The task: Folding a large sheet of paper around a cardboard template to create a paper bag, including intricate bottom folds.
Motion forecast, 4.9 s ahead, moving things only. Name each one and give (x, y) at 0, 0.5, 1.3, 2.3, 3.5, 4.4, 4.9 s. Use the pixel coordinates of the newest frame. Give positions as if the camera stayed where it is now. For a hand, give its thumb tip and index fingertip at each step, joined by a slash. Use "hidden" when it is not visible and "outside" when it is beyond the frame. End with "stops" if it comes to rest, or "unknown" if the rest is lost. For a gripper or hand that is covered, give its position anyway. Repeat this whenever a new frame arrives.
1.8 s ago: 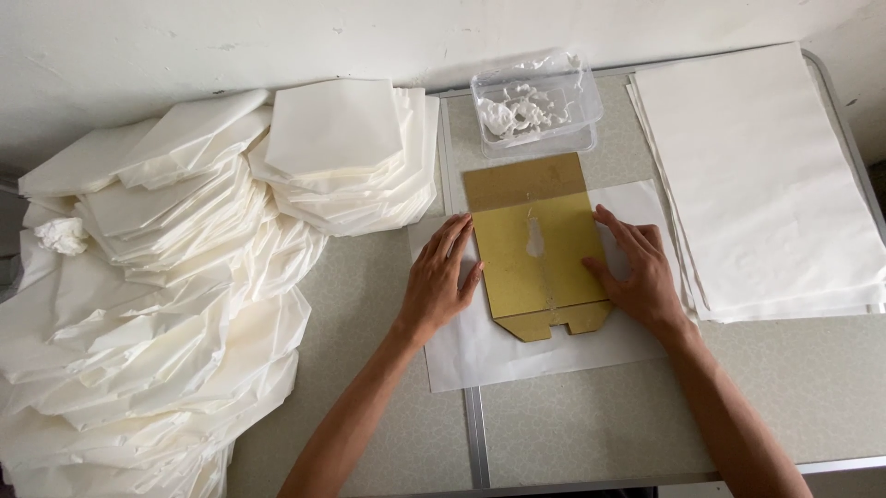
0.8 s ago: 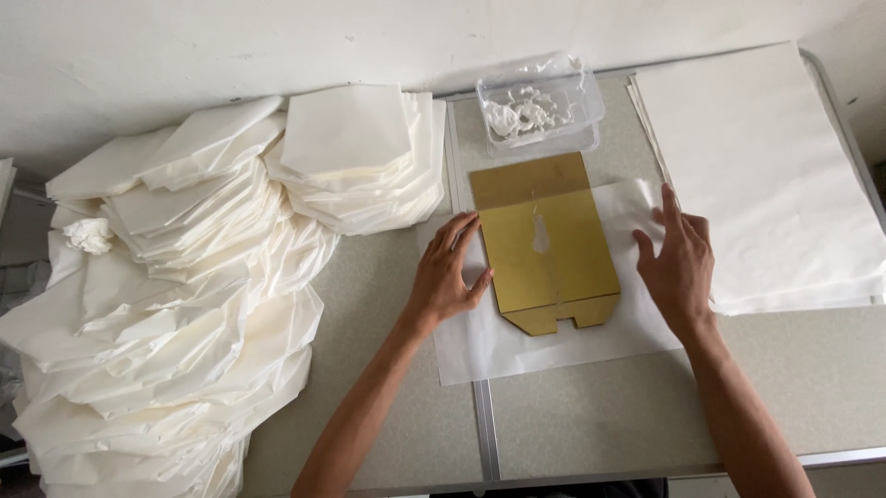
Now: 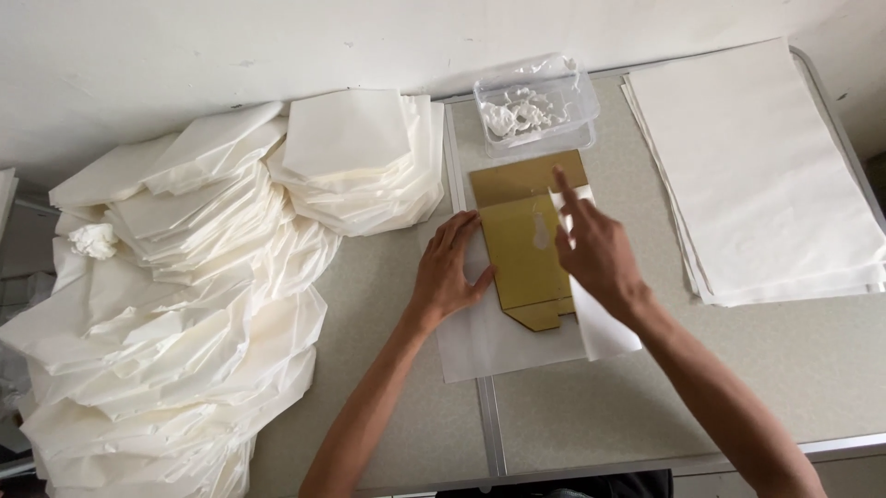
left hand: (492, 271)/(481, 222) (493, 271)/(482, 226) (496, 268)/(481, 224) (527, 244)/(556, 204) (566, 209)/(591, 201) (556, 200)/(582, 193) (542, 202)/(587, 195)
right hand: (564, 230)/(555, 169) (549, 235)/(544, 193) (534, 288)/(532, 230) (551, 283)/(554, 232) (609, 383)/(628, 322) (583, 207)/(620, 138) (608, 277)/(623, 198)

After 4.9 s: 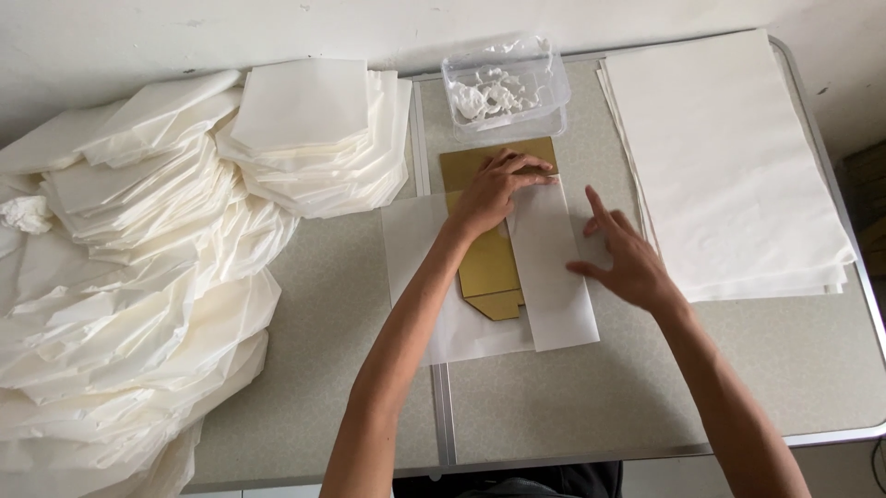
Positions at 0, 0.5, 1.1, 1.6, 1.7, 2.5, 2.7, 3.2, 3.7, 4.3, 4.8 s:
left hand: (506, 191)/(551, 185) (531, 189)/(553, 185) (532, 186)/(545, 137) (513, 192)/(520, 157) (482, 196)/(486, 163) (467, 247)/(440, 181) (468, 248)/(441, 180) (474, 231)/(461, 186) (521, 218)/(525, 181) (516, 217)/(526, 196) (516, 216)/(509, 191)
right hand: (568, 271)/(588, 191) (581, 330)/(594, 242) (527, 208)/(552, 154) (501, 216)/(520, 168) (507, 212)/(520, 170) (527, 226)/(526, 170) (508, 255)/(507, 205) (504, 258)/(502, 212) (509, 257)/(525, 204) (535, 309)/(529, 264) (589, 380)/(585, 325)

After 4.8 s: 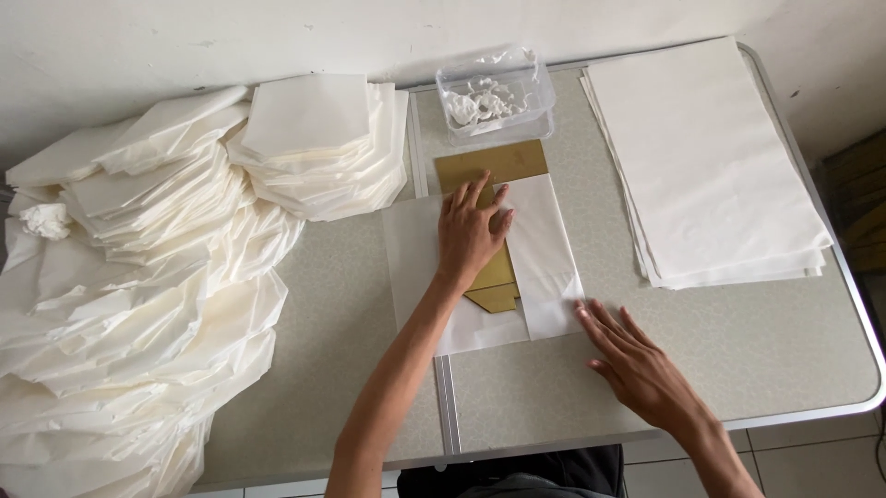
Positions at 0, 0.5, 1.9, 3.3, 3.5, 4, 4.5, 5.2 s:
left hand: (512, 211)/(504, 189) (516, 225)/(500, 191) stops
right hand: (588, 362)/(580, 307) (527, 216)/(518, 184) (522, 197)/(505, 190) (522, 204)/(505, 165) (522, 209)/(497, 183) (519, 209)/(503, 202) (532, 199)/(509, 212) (528, 204)/(504, 208)

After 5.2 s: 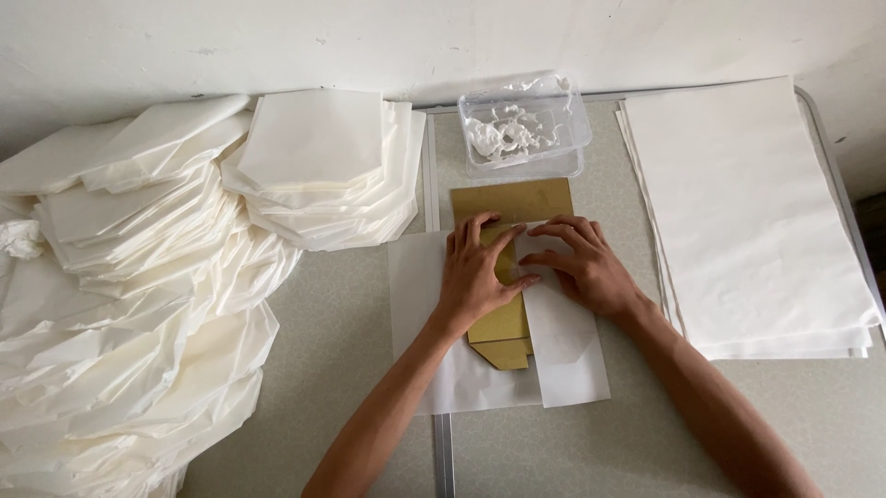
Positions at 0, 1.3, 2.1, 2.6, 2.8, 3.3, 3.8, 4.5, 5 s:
right hand: (549, 256)/(522, 259) (555, 255)/(525, 255) (548, 257)/(525, 270) (561, 253)/(530, 269) (561, 252)/(534, 262) (493, 177)/(488, 141) (523, 239)/(513, 222) (560, 294)/(532, 300) (564, 302)/(530, 295)

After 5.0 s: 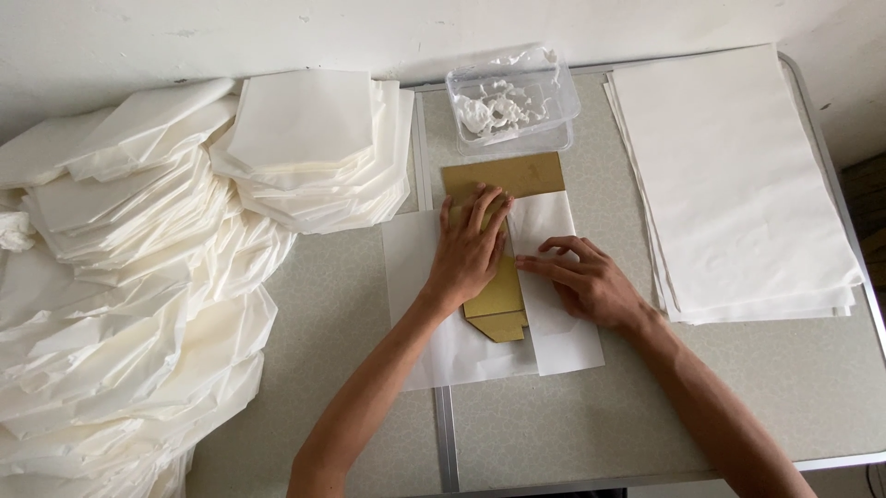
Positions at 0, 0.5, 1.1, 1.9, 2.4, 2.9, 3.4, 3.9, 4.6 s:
right hand: (555, 273)/(521, 268) (558, 284)/(517, 270) (553, 282)/(525, 293) (560, 281)/(527, 268) (557, 285)/(524, 293) (561, 282)/(523, 299) (562, 286)/(526, 310) (564, 282)/(527, 307) (567, 271)/(523, 281)

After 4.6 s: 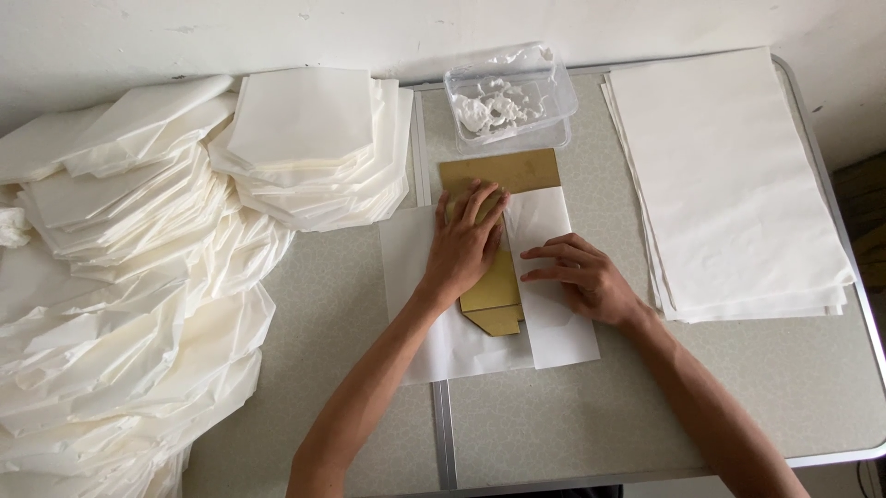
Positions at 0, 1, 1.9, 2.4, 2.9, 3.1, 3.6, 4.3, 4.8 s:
right hand: (565, 269)/(522, 278) (489, 156)/(483, 130) (545, 273)/(529, 261) (552, 277)/(534, 266) (553, 307)/(528, 307) (557, 313)/(528, 322) (562, 309)/(536, 321) (562, 353)/(531, 348) (558, 300)/(534, 302)

